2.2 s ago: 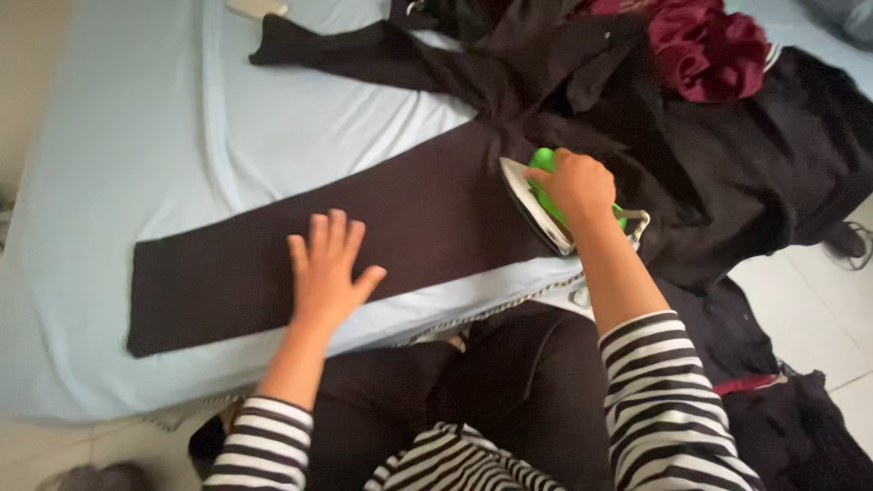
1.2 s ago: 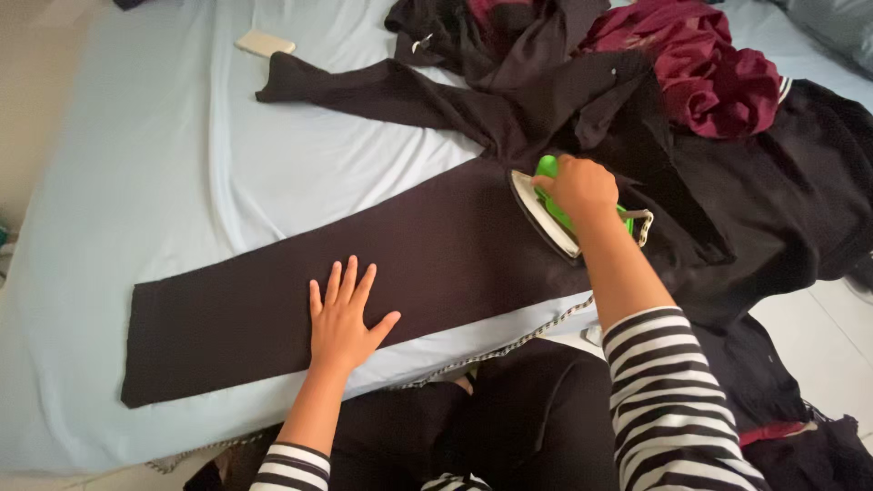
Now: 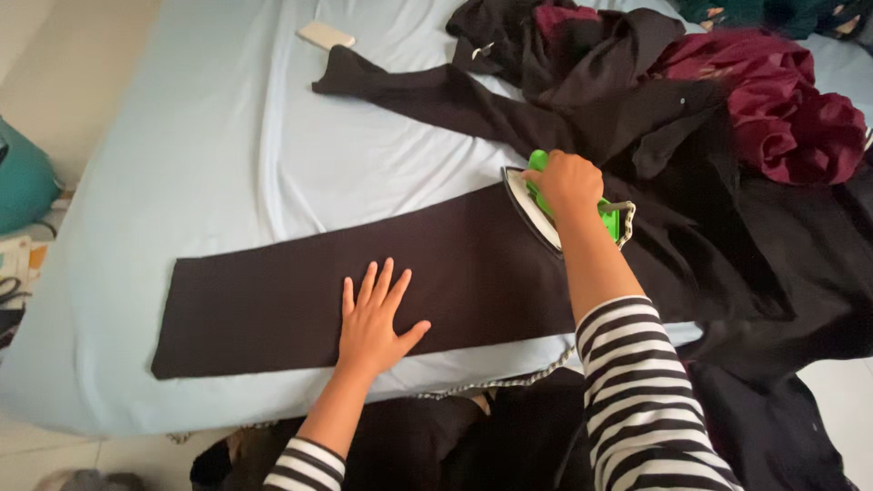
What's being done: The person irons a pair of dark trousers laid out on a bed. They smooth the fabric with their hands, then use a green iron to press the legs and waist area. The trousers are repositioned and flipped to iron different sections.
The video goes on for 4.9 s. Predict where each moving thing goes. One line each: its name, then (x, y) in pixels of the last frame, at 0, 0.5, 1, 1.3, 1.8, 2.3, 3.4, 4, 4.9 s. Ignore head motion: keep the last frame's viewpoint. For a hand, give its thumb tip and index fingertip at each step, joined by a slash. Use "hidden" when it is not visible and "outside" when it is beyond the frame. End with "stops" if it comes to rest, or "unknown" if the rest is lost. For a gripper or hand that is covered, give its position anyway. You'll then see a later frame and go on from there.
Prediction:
green clothes iron: (554, 210) (561, 229) (515, 215) (510, 241) (377, 317) (620, 291) (625, 254) (640, 328) (248, 367)
left hand: (426, 325)/(406, 270) (425, 323)/(402, 270) (422, 325)/(399, 272) (415, 331)/(390, 275) (285, 357)/(254, 294) (268, 356)/(234, 294) (263, 351)/(230, 293) (262, 353)/(211, 302) (150, 380)/(146, 382)
right hand: (522, 175)/(556, 167) (534, 196)/(568, 191) (487, 185)/(522, 173) (477, 222)/(503, 207) (337, 325)/(356, 297) (591, 266)/(630, 253) (602, 219)/(640, 221) (625, 304)/(661, 296) (195, 384)/(230, 345)

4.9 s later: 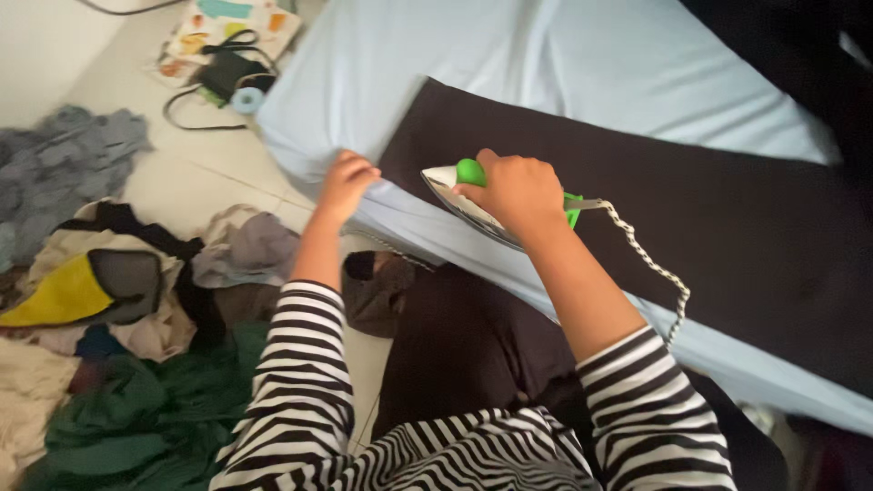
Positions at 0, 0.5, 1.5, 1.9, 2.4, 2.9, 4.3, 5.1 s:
green clothes iron: (496, 203) (429, 176) (461, 129) (461, 118) (629, 183) (664, 238) outside (589, 212)
left hand: (377, 174)/(371, 174) (335, 160)/(344, 166) (371, 165)/(361, 159) (369, 162)/(370, 155) (367, 161)/(368, 154) (492, 156)/(482, 115) (517, 161)/(506, 109) (453, 139)/(449, 100)
right hand: (452, 193)/(489, 176) (386, 168)/(418, 149) (421, 99)/(452, 88) (427, 91)/(457, 82) (614, 146)/(650, 149) (646, 216)/(685, 192) outside (555, 187)/(591, 176)

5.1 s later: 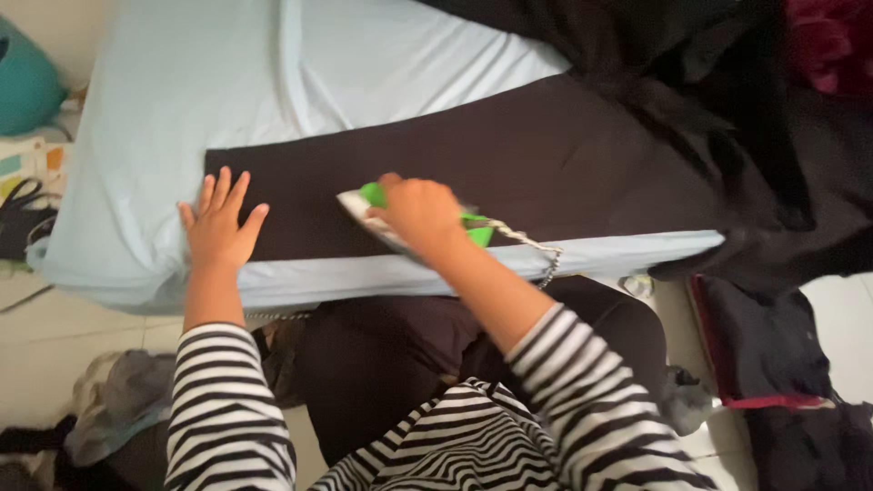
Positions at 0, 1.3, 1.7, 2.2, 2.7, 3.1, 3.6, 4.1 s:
green clothes iron: (409, 222) (635, 162) (609, 213) (583, 142) (488, 307) (104, 230) (121, 254) (116, 247)
left hand: (266, 208)/(245, 173) (268, 210)/(249, 174) (266, 213)/(245, 176) (266, 220)/(244, 183) (239, 237)/(221, 222) (375, 412)/(367, 397) (384, 398)/(377, 384) (289, 342)/(298, 350)
right hand: (365, 215)/(396, 190) (623, 132)/(661, 137) (599, 190)/(636, 174) (575, 111)/(609, 110) (496, 272)/(527, 249) (177, 149)/(194, 175) (170, 210)/(175, 223) (675, 241)/(680, 228)

